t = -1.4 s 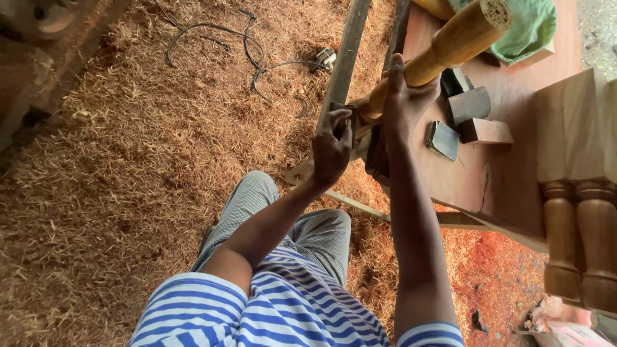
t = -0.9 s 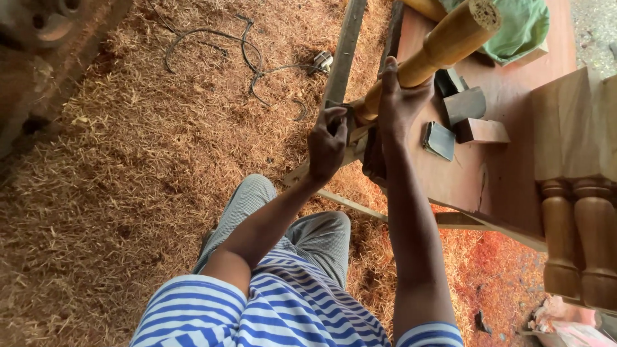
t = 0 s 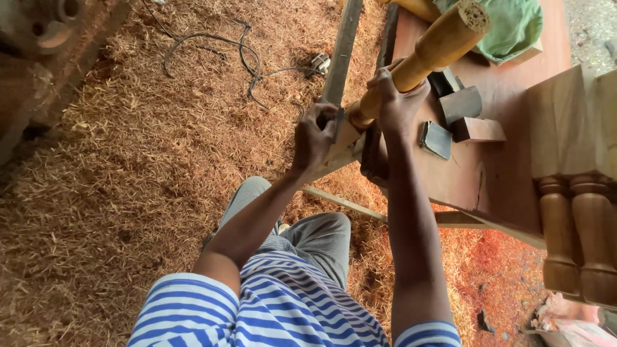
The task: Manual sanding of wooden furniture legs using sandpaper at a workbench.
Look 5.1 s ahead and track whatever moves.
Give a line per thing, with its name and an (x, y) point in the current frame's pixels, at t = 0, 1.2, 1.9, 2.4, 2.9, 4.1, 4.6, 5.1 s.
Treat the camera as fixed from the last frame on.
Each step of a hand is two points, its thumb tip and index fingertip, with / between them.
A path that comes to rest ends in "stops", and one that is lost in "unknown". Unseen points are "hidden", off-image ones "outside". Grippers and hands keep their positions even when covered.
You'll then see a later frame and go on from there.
dark folded sandpaper piece: (334, 119) (336, 110) (334, 119) (335, 121) (333, 124) (343, 109) (341, 108) (344, 96)
left hand: (335, 119)/(336, 109) (335, 111)/(337, 101) (336, 117)/(335, 110) (334, 121)/(335, 110) (333, 124)/(334, 113) (342, 105)/(341, 100) (342, 106)/(343, 98) (340, 96)/(342, 90)
right hand: (385, 72)/(389, 70) (386, 71)/(388, 71) (384, 75)/(385, 71) (384, 75)/(385, 72) (384, 76)/(384, 72) (383, 73)/(384, 70) (382, 75)/(385, 70) (384, 59)/(395, 64)

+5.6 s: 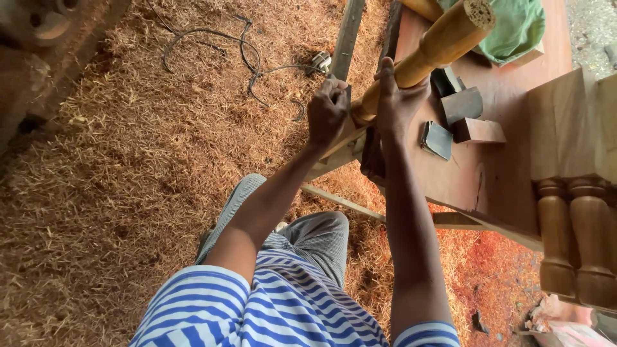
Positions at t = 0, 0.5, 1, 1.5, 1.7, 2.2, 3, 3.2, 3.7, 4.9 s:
dark folded sandpaper piece: (345, 95) (338, 95) (339, 121) (333, 118) (329, 129) (344, 128) (333, 127) (330, 131) (329, 122) (340, 109)
left hand: (342, 92)/(343, 91) (341, 90)/(344, 90) (335, 132)/(345, 110) (340, 132)/(343, 104) (331, 146)/(335, 122) (340, 142)/(356, 125) (333, 142)/(341, 119) (329, 146)/(341, 121) (328, 141)/(337, 114) (341, 109)/(335, 87)
right hand: (386, 59)/(399, 64) (386, 61)/(398, 64) (389, 63)/(398, 67) (387, 64)/(396, 67) (383, 63)/(394, 66) (381, 65)/(394, 67) (382, 65)/(392, 68) (381, 66)/(391, 69) (380, 67)/(392, 68) (380, 69)/(388, 72)

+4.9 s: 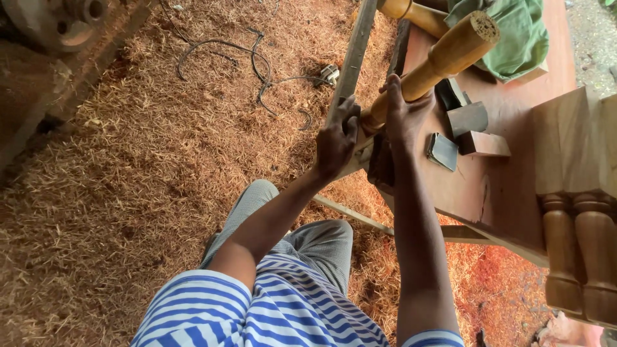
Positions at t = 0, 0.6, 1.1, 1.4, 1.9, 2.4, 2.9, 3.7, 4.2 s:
dark folded sandpaper piece: (351, 115) (351, 115) (350, 115) (349, 110) (348, 116) (324, 122) (336, 135) (342, 138) (349, 121)
left hand: (352, 114)/(347, 93) (354, 117)/(357, 109) (354, 118)/(355, 109) (353, 110)/(355, 106) (352, 114)/(355, 113) (324, 120)/(326, 111) (342, 147)/(345, 131) (340, 152)/(347, 129) (353, 123)/(350, 103)
right hand: (391, 77)/(399, 80) (394, 73)/(403, 77) (393, 74)/(403, 78) (391, 75)/(402, 76) (391, 76)/(400, 78) (385, 86)/(394, 78) (390, 98)/(395, 83) (398, 88)/(400, 84) (396, 92)/(400, 84)

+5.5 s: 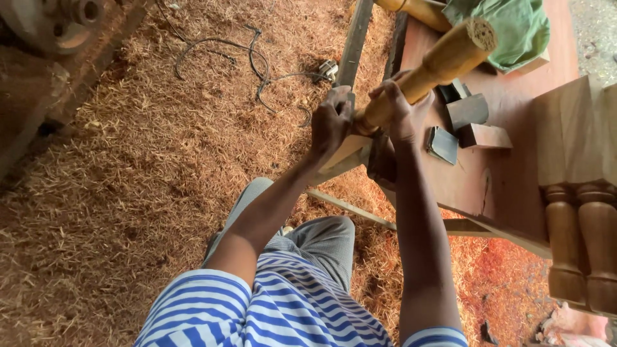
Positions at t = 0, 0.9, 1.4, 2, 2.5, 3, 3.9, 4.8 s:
dark folded sandpaper piece: (348, 105) (346, 124) (347, 106) (348, 114) (348, 114) (347, 109) (353, 96) (349, 117)
left hand: (347, 102)/(344, 85) (348, 127)/(345, 112) (352, 101)/(349, 92) (352, 116)/(352, 106) (353, 114)/(353, 104) (350, 112)/(352, 103) (354, 96)/(353, 84) (353, 117)/(355, 106)
right hand: (390, 85)/(393, 80) (395, 77)/(399, 80) (394, 75)/(399, 79) (397, 68)/(405, 74) (395, 72)/(400, 74) (394, 80)/(394, 79) (394, 88)/(397, 74) (393, 96)/(395, 83)

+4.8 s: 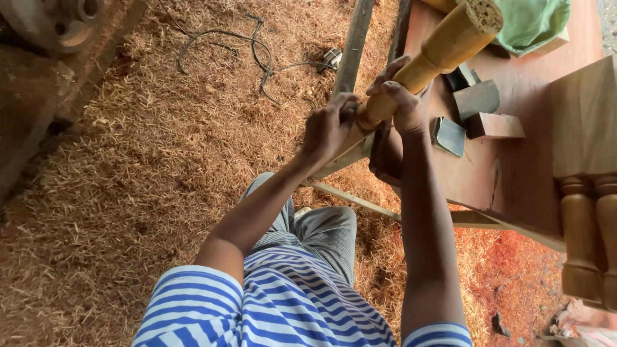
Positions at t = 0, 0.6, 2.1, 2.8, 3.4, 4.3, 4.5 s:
dark folded sandpaper piece: (348, 110) (352, 101) (347, 103) (348, 94) (343, 99) (348, 92) (343, 114)
left hand: (352, 110)/(353, 99) (355, 99)/(358, 85) (351, 100)/(351, 90) (351, 90)/(351, 81) (351, 104)/(351, 95) (349, 90)/(349, 83) (349, 115)/(349, 106)
right hand: (389, 87)/(392, 73) (390, 86)/(393, 71) (392, 61)/(395, 61) (390, 65)/(392, 66) (388, 77)/(392, 65) stops

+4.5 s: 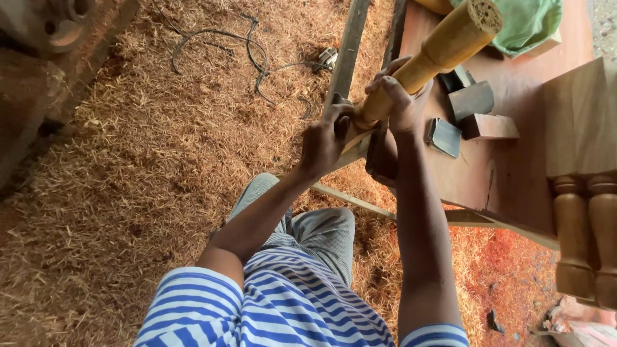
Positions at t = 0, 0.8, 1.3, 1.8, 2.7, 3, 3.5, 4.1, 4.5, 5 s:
dark folded sandpaper piece: (342, 116) (343, 100) (342, 99) (345, 104) (347, 102) (343, 114) (341, 120) (345, 109) (340, 111) (336, 122)
left hand: (348, 116)/(348, 108) (345, 95)/(344, 85) (343, 92)/(342, 83) (342, 98)/(344, 91) (344, 101)/(345, 90) (347, 118)/(347, 110) (346, 122)/(347, 113) (346, 105)/(345, 98) (344, 119)/(343, 109) (332, 121)/(333, 111)

